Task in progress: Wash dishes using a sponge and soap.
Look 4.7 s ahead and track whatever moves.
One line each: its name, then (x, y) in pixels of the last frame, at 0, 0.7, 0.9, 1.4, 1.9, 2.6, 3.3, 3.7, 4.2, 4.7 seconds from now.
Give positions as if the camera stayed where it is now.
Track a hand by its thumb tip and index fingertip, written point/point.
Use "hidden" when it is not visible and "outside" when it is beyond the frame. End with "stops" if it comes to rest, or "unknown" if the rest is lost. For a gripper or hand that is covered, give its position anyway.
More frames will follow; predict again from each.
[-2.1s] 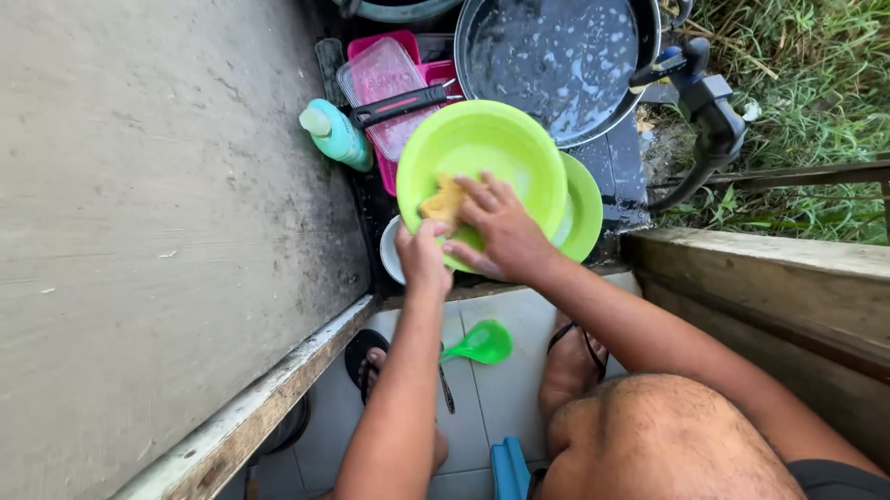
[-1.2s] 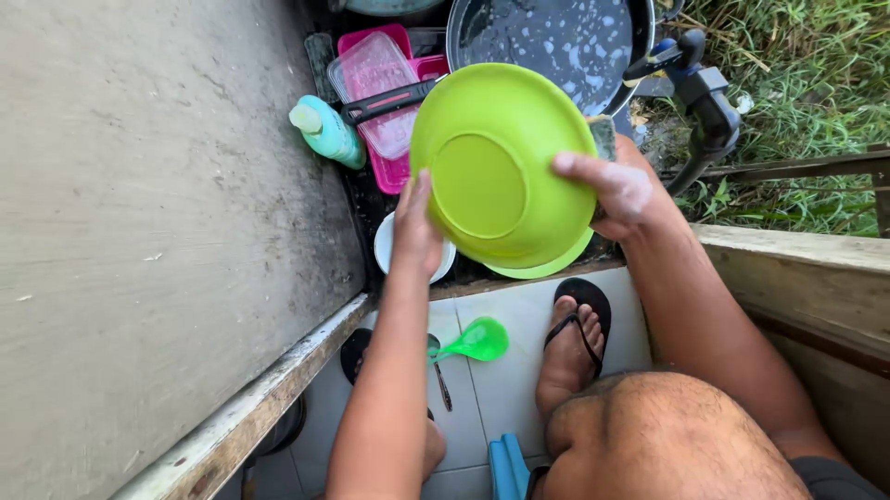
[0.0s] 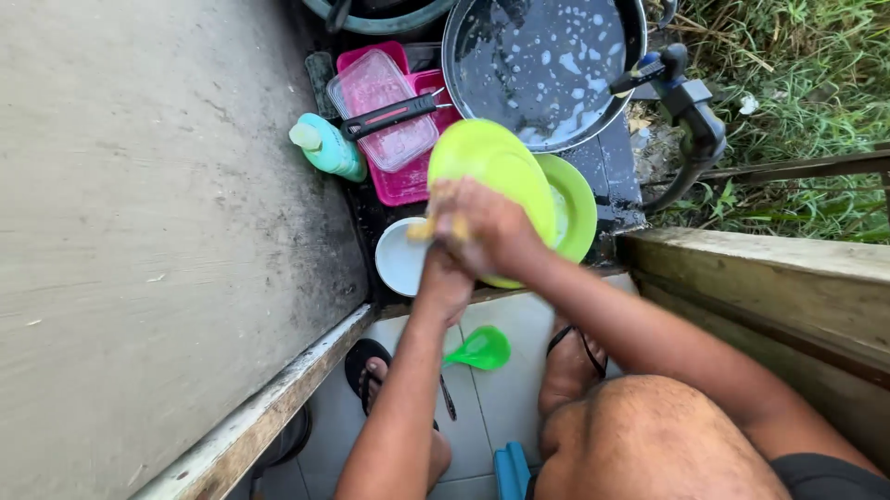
lime green plastic bowl: (491, 199) (496, 229) (486, 216) (490, 230) (497, 234) (465, 185) (503, 217) (463, 188) (470, 195) (443, 174)
yellow sponge with dark scouring side: (438, 228) (489, 144) (442, 214) (492, 142) (484, 146) (489, 152) (516, 133) (503, 170) (506, 151) (454, 216)
left hand: (483, 244)/(482, 221) (477, 241)/(482, 225) (472, 243)/(472, 223) (474, 240)/(477, 228) (474, 241)/(480, 229) (428, 206)/(443, 192) (463, 230)/(471, 218) (407, 207)/(430, 203) (426, 215)/(446, 208) (396, 206)/(431, 192)
right hand: (457, 214)/(454, 193) (494, 136)/(482, 137) (452, 207)/(439, 194) (492, 134)/(489, 133) (491, 145)/(495, 144) (490, 167)/(475, 145) (508, 137)/(497, 132) (500, 173)/(499, 157) (497, 143)/(501, 131) (456, 227)/(461, 208)

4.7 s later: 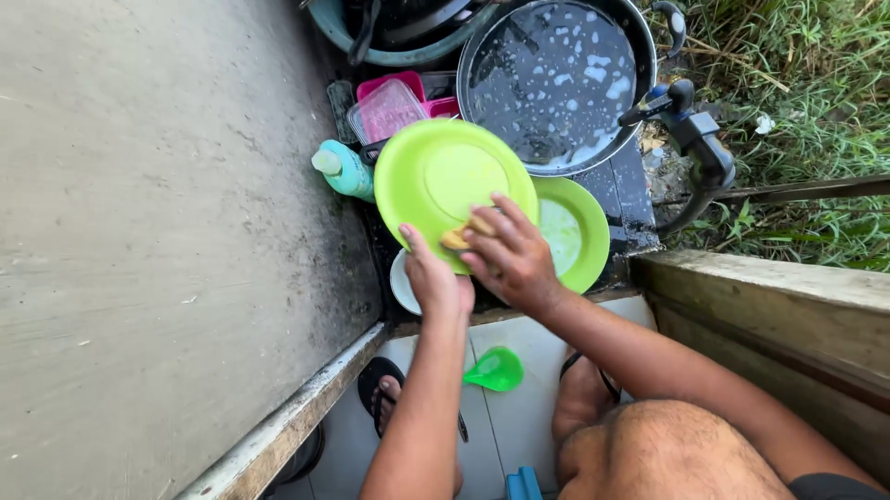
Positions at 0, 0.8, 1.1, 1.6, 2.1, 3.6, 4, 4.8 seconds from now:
lime green plastic bowl: (456, 193) (490, 221) (481, 216) (477, 222) (514, 203) (479, 200) (504, 236) (457, 182)
yellow sponge with dark scouring side: (466, 235) (526, 163) (470, 200) (527, 159) hidden (455, 248) (472, 185) (499, 214)
left hand: (410, 223)/(444, 210) (424, 229)/(453, 227) (440, 225)/(465, 236) (420, 235)/(444, 227) (496, 271)/(497, 255) (428, 228)/(437, 220) (461, 261)/(457, 245) (415, 191)/(415, 162)
right hand: (468, 245)/(473, 227) (521, 169)/(523, 151) (474, 206)/(473, 188) (521, 157)/(522, 154) (550, 178)/(505, 186) (461, 267)/(444, 225) (470, 219)/(455, 179) (474, 236)/(471, 203)

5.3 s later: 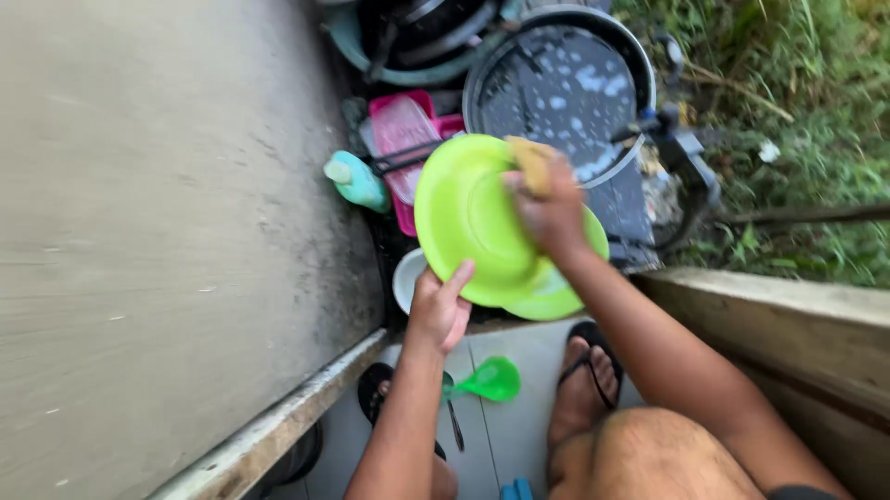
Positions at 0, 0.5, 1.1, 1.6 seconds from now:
lime green plastic bowl: (485, 219) (491, 229) (475, 228) (383, 191)
yellow sponge with dark scouring side: (530, 168) (427, 228) (515, 163) (499, 253)
left hand: (465, 260)/(467, 240) (479, 273)/(479, 253) (424, 243)/(446, 234) (323, 225)/(359, 206)
right hand: (515, 178)/(525, 149) (456, 216)/(450, 201) (508, 172)/(505, 166) (492, 225)/(492, 237)

